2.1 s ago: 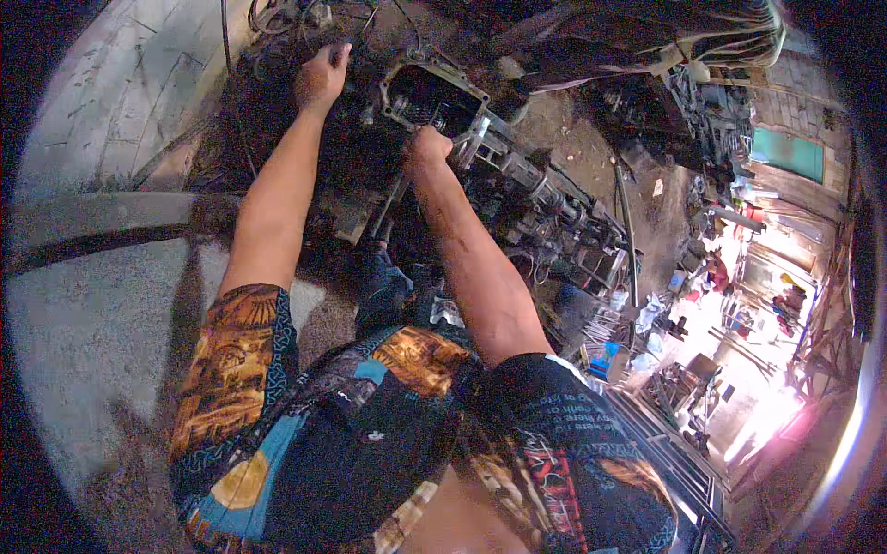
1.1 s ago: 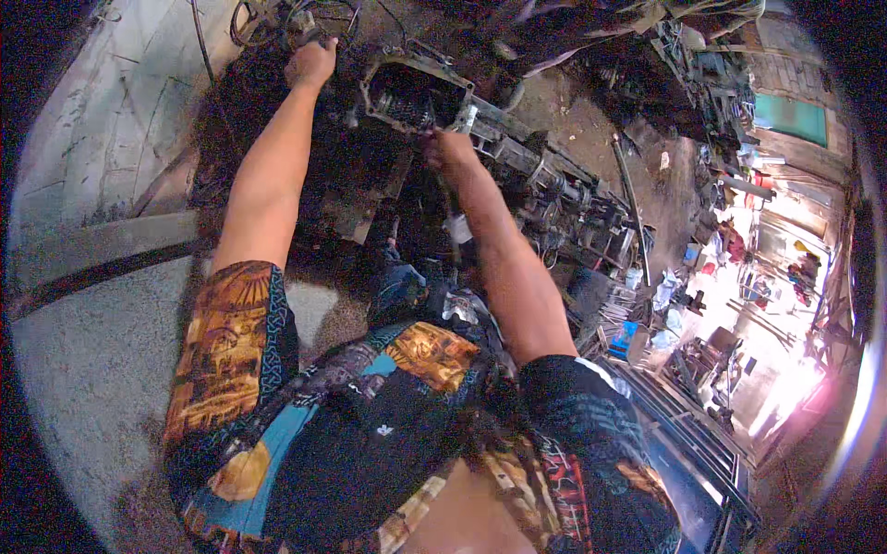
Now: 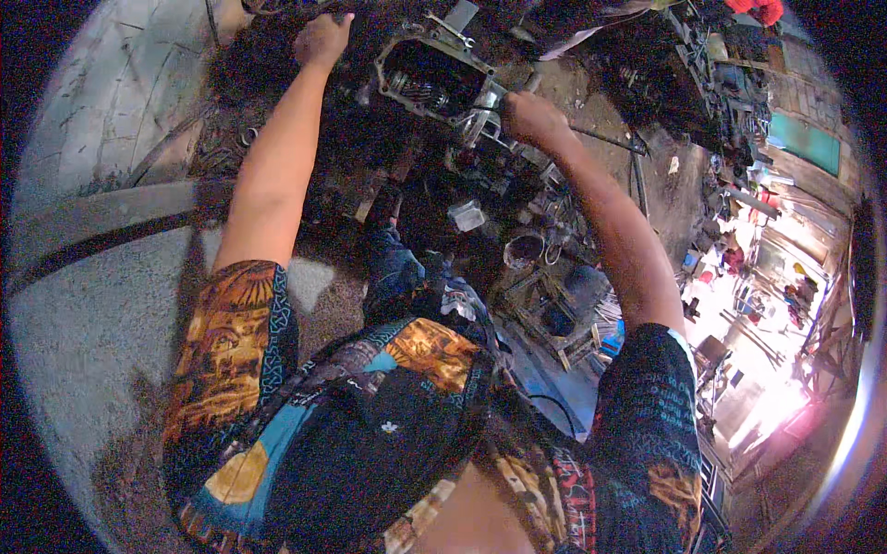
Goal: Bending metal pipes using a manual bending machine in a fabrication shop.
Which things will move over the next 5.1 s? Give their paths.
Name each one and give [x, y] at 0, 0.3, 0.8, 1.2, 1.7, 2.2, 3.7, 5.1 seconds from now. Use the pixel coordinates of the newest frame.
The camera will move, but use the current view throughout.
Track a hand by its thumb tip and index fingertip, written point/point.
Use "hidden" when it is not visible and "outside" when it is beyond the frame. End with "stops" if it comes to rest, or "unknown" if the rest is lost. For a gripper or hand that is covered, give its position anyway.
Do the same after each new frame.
spoked metal flywheel: [328, 65] [323, 59] [321, 64] [325, 65] [330, 62] [325, 58] [329, 57] [374, 67]
thin dark metal rod: [568, 127] [566, 125] [567, 129] [564, 140] [565, 133] [563, 136] [544, 172] [556, 307]
left hand: [352, 17]/[330, 24] [336, 38]/[323, 41] [304, 101]/[284, 105] [335, 20]/[316, 23] [342, 22]/[324, 30] [324, 46]/[309, 47] [335, 23]/[318, 30] [350, 85]/[319, 59]
right hand: [509, 115]/[511, 108] [508, 115]/[511, 111] [510, 120]/[513, 110] [507, 125]/[509, 116] [505, 117]/[509, 110] [505, 117]/[504, 110] [488, 136]/[498, 131] [560, 287]/[554, 286]

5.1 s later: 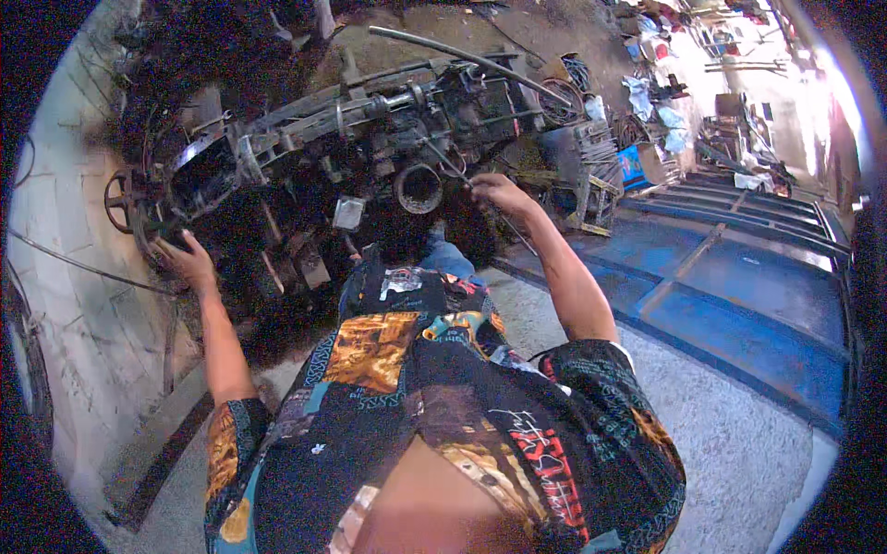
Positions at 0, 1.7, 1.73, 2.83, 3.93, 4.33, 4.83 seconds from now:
long steel handle bar: [480, 60] [485, 65] [482, 65] [460, 68] [459, 66] stops
left hand: [192, 227]/[164, 234] [353, 248]/[367, 228] [351, 250]/[365, 224] [371, 218]/[340, 239] [373, 210]/[336, 235] unknown
right hand: [474, 186]/[472, 190] [461, 58]/[467, 32] [455, 47]/[462, 22] [436, 57]/[444, 27] [460, 69]/[461, 48] stops

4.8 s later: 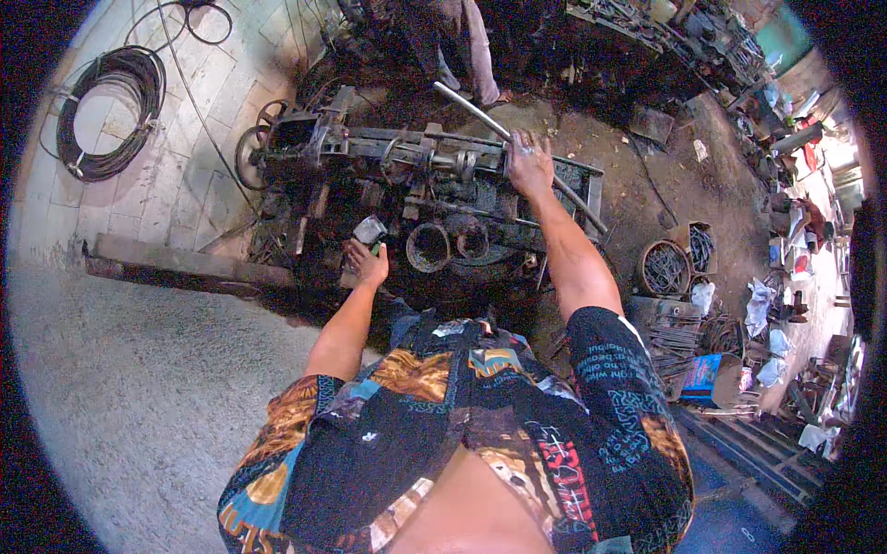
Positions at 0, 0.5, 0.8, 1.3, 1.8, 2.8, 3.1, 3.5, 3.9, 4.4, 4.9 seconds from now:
right hand: [509, 147]/[514, 127] [515, 152]/[519, 132] [517, 151]/[520, 133] [520, 155]/[521, 134] [523, 153]/[524, 134] [522, 153]/[526, 134] [524, 154]/[527, 133] [527, 157]/[528, 136] [528, 155]/[527, 137] [527, 157]/[530, 141] [531, 158]/[532, 134]

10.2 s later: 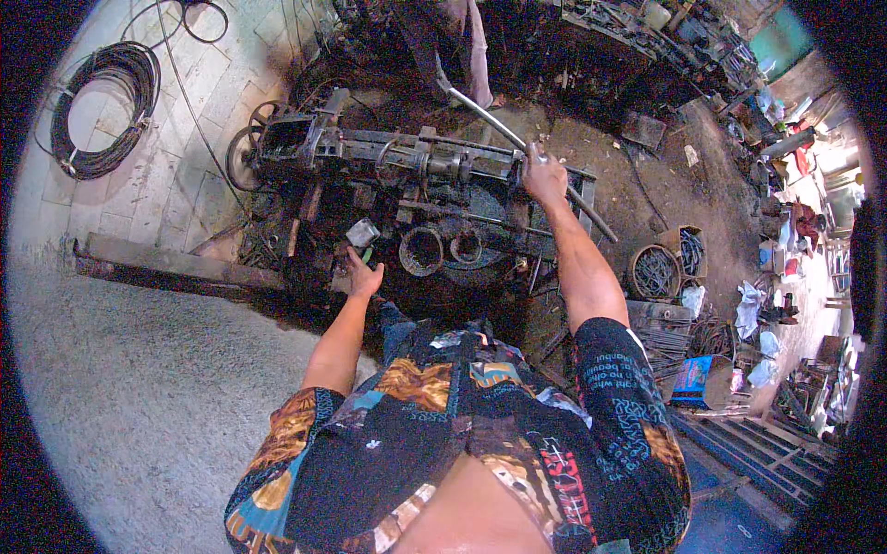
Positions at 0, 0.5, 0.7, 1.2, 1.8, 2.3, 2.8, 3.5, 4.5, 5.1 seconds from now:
long steel handle bar: [541, 161] [542, 160] [542, 160] [543, 162] [543, 161] [544, 163] [553, 163] stops
right hand: [528, 160]/[532, 146] [528, 160]/[534, 144] [528, 161]/[532, 144] [530, 162]/[534, 146] [531, 163]/[532, 142] [530, 163]/[535, 145] [539, 165]/[549, 146] [547, 171]/[571, 174] [540, 173]/[570, 165] [557, 178]/[566, 176]

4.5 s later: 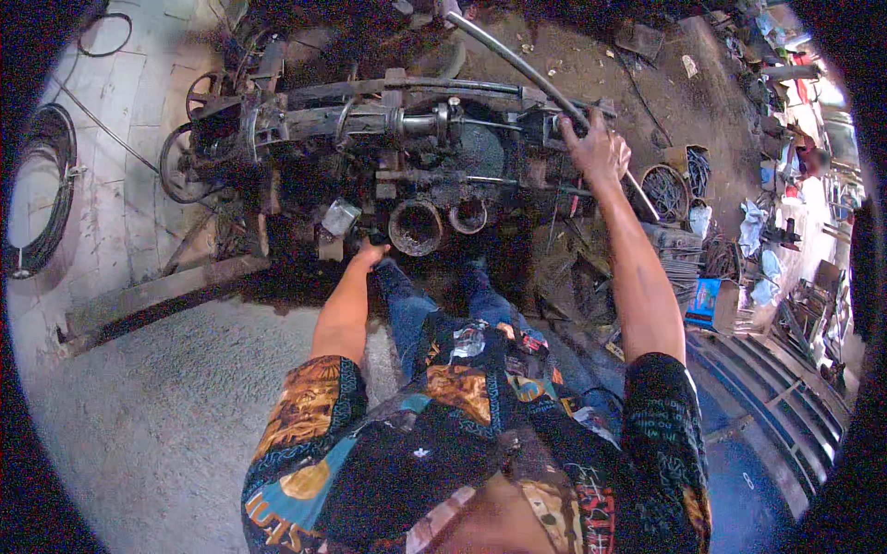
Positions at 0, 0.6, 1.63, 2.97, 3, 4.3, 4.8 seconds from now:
long steel handle bar: [570, 109] [575, 119] [571, 110] [543, 127] [542, 127] [564, 102] [557, 110]
left hand: [387, 247]/[373, 239] [343, 279]/[345, 278] [484, 74]/[474, 45] [458, 111]/[434, 134] [456, 131]/[436, 154] [341, 186]/[325, 173] [351, 206]/[330, 189]
right hand: [560, 124]/[594, 110] [583, 134]/[590, 125] [629, 165]/[626, 176] [626, 116]/[627, 118] [624, 103]/[625, 103] [555, 133]/[564, 136] [527, 121]/[539, 81]

